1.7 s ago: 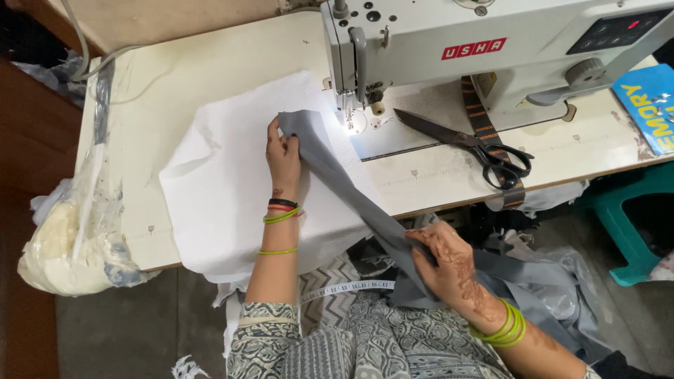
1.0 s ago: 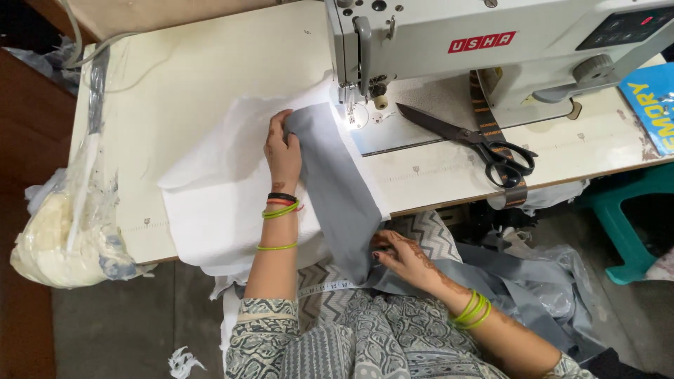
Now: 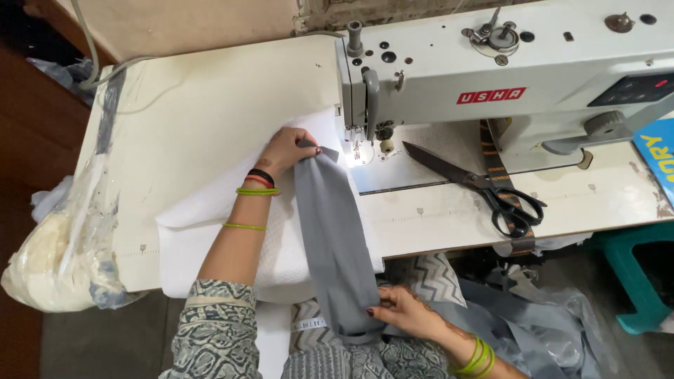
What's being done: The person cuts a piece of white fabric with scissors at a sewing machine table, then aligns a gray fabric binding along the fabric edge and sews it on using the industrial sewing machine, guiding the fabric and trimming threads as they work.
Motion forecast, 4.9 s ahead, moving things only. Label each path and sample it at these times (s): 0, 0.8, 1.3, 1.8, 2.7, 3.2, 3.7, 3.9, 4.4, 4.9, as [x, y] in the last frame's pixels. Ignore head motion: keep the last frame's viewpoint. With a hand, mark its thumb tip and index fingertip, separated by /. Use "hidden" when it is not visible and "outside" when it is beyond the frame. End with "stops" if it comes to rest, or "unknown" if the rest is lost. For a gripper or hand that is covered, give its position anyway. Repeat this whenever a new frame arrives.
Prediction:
white fabric piece: [263, 216] [257, 215] [257, 215] [254, 218] [255, 219] [269, 233] stops
gray fabric binding strip: [339, 251] [334, 211] [333, 211] [335, 213] [336, 230] [337, 272] [344, 267] [345, 266] stops
left hand: [316, 154]/[314, 150] [310, 114]/[302, 111] [308, 112]/[298, 116] [308, 114]/[297, 117] [339, 153]/[321, 126] [372, 211]/[354, 168] [373, 196]/[355, 158] [373, 195]/[356, 157] [374, 191]/[355, 154] [360, 189]/[356, 173]
right hand: [371, 312]/[361, 301] [372, 282]/[377, 282] [374, 284]/[381, 284] [381, 286]/[384, 285] [378, 311]/[379, 308] [372, 354]/[370, 350] [369, 349]/[370, 344] [369, 347]/[370, 343] [372, 349]/[371, 344] [381, 318]/[377, 308]

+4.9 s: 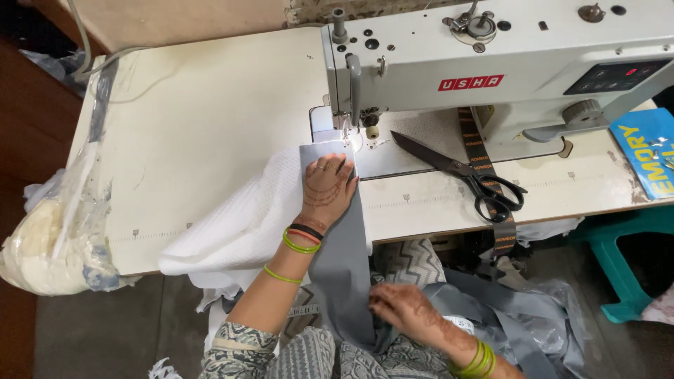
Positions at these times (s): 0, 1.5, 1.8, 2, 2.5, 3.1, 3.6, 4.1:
gray fabric binding strip: [342, 253] [345, 254] [346, 255] [342, 255] [349, 258] [346, 246] [356, 253] [366, 257]
left hand: [355, 181]/[351, 165] [356, 182]/[354, 165] [356, 181]/[354, 164] [355, 184]/[353, 162] [361, 234]/[361, 198] [355, 198]/[355, 167] [346, 215]/[349, 200] [363, 242]/[368, 225]
right hand: [375, 307]/[371, 297] [353, 142]/[356, 138] [357, 144]/[358, 138] [367, 168]/[367, 149] [411, 225]/[405, 215] [403, 241]/[398, 230] [376, 277]/[384, 279] [386, 278]/[393, 281]

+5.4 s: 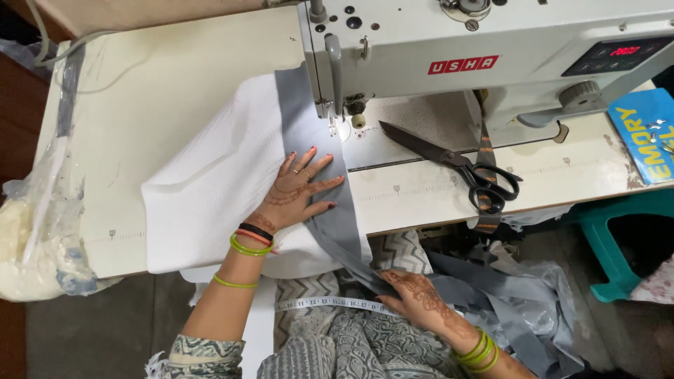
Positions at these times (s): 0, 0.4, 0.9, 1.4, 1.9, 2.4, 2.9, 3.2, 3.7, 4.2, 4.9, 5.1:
white fabric piece: [242, 184] [245, 170] [243, 178] [236, 193] [233, 206] [233, 206] [233, 206] [241, 195] [243, 197] [241, 198] [239, 204] [235, 206]
gray fabric binding strip: [335, 216] [335, 203] [336, 211] [329, 225] [330, 241] [329, 236] [332, 231] [346, 237] [345, 235] [337, 233] [336, 212] [334, 204]
left hand: [332, 208]/[342, 181] [324, 178]/[338, 155] [278, 210]/[251, 177] [248, 196]/[225, 167] [322, 283]/[311, 263] [322, 282]/[329, 274] [317, 287]/[323, 282] [315, 286]/[309, 278] [326, 253]/[321, 254] [320, 258]/[319, 249] [349, 259]/[356, 238] [348, 263]/[361, 238]
right hand: [380, 297]/[380, 275] [391, 292]/[391, 273] [363, 311]/[366, 272] [386, 325]/[374, 305] [355, 378]/[329, 358] [359, 258]/[344, 257] [356, 275]/[356, 275] [363, 276]/[364, 275] [363, 275]/[363, 273] [365, 278]/[367, 272] [370, 281]/[367, 274] [363, 293]/[357, 284]

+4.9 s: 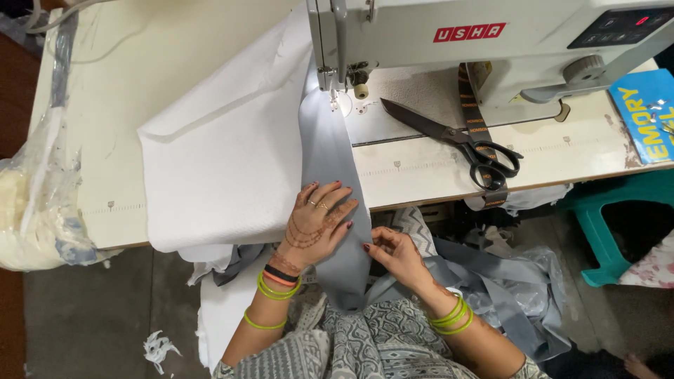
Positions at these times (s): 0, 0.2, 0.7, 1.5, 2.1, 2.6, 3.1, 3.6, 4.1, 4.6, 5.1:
white fabric piece: [242, 147] [239, 150] [232, 146] [231, 115] [225, 123] [220, 122] [219, 106] [220, 94] [215, 98] [216, 98] [210, 96]
gray fabric binding strip: [335, 179] [333, 171] [327, 181] [326, 177] [341, 191] [336, 189] [333, 183] [327, 172] [331, 185] stops
left hand: [348, 223]/[355, 202] [347, 228]/[360, 202] [337, 230]/[346, 194] [328, 158]/[338, 130] [333, 179]/[340, 154] [337, 197]/[347, 172] [324, 171]/[339, 148] [320, 139]/[335, 121] [322, 161]/[337, 146] [323, 166]/[333, 150] [320, 166]/[332, 155]
right hand: [367, 248]/[364, 242] [359, 261]/[354, 252] [353, 296]/[345, 287] [359, 253]/[360, 250] [366, 244]/[367, 242] [362, 257]/[363, 254] [400, 257]/[400, 240] [366, 289]/[377, 285] [375, 288]/[381, 285] [356, 296]/[357, 278] [352, 149]/[346, 137]

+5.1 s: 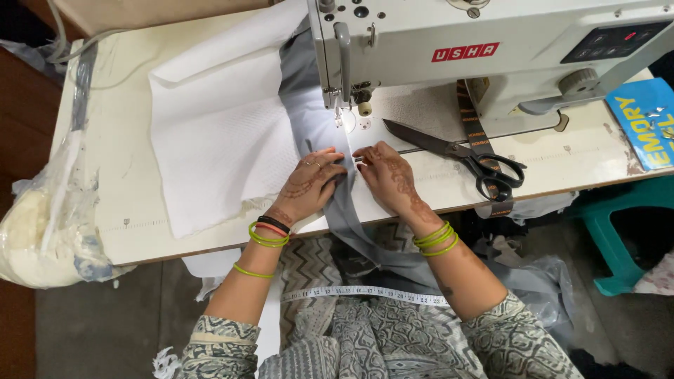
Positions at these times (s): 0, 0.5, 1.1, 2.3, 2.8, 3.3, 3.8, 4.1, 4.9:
white fabric piece: [232, 123] [231, 126] [228, 120] [221, 110] [218, 105] [256, 207] [204, 247] [198, 248] [219, 213]
gray fabric binding strip: [341, 200] [339, 199] [338, 187] [343, 171] [347, 174] [352, 176] [350, 144] [354, 146] [339, 156]
left hand: [332, 183]/[343, 172] [332, 185]/[347, 173] [327, 166]/[343, 160] [320, 137]/[335, 134] [247, 128]/[225, 112] [307, 243]/[286, 234] [237, 240]/[212, 218] [243, 239]/[212, 218] [294, 125]/[297, 121]
right hand: [362, 166]/[356, 155] [358, 175]/[355, 170] [378, 166]/[372, 162] [380, 165]/[372, 162] [385, 184]/[377, 179] [413, 253]/[430, 221] [470, 226]/[469, 223] [483, 203]/[483, 201] [399, 293]/[409, 271]

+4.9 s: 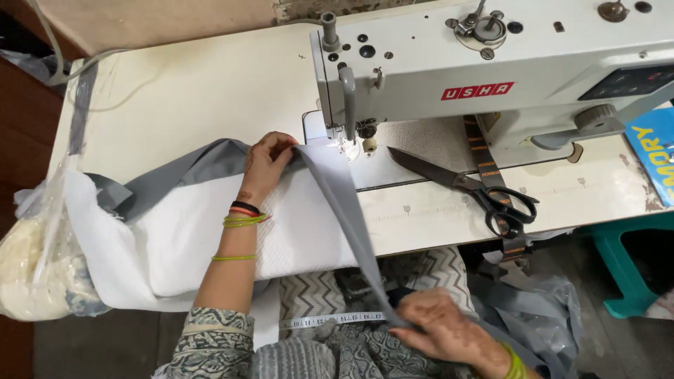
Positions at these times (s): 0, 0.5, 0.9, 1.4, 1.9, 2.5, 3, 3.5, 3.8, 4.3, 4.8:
gray fabric binding strip: [335, 184] [331, 189] [332, 188] [336, 188] [335, 190] [331, 195] [327, 195] [323, 192] [324, 194] [333, 198] [335, 200]
black-handled scissors: [472, 186] [472, 186] [472, 186] [472, 186] [472, 186] [472, 186] [472, 186] [472, 186] [472, 186] [476, 185] [443, 205]
left hand: [289, 150]/[293, 147] [289, 150]/[294, 147] [293, 153]/[296, 154] [300, 155]/[302, 149] [296, 155]/[306, 152] [311, 163]/[294, 158] [303, 160]/[296, 149] [305, 160]/[298, 157] [302, 159]/[297, 158] [306, 158]/[307, 153] [317, 169]/[321, 166]
right hand: [396, 331]/[407, 308] [364, 333]/[375, 325] [362, 321]/[369, 321] [361, 321]/[364, 314] [361, 320]/[365, 313] [359, 307]/[357, 279] [340, 183]/[332, 155] [338, 184]/[340, 155] [342, 181]/[344, 156] [508, 215]/[506, 193] [467, 240]/[467, 215]

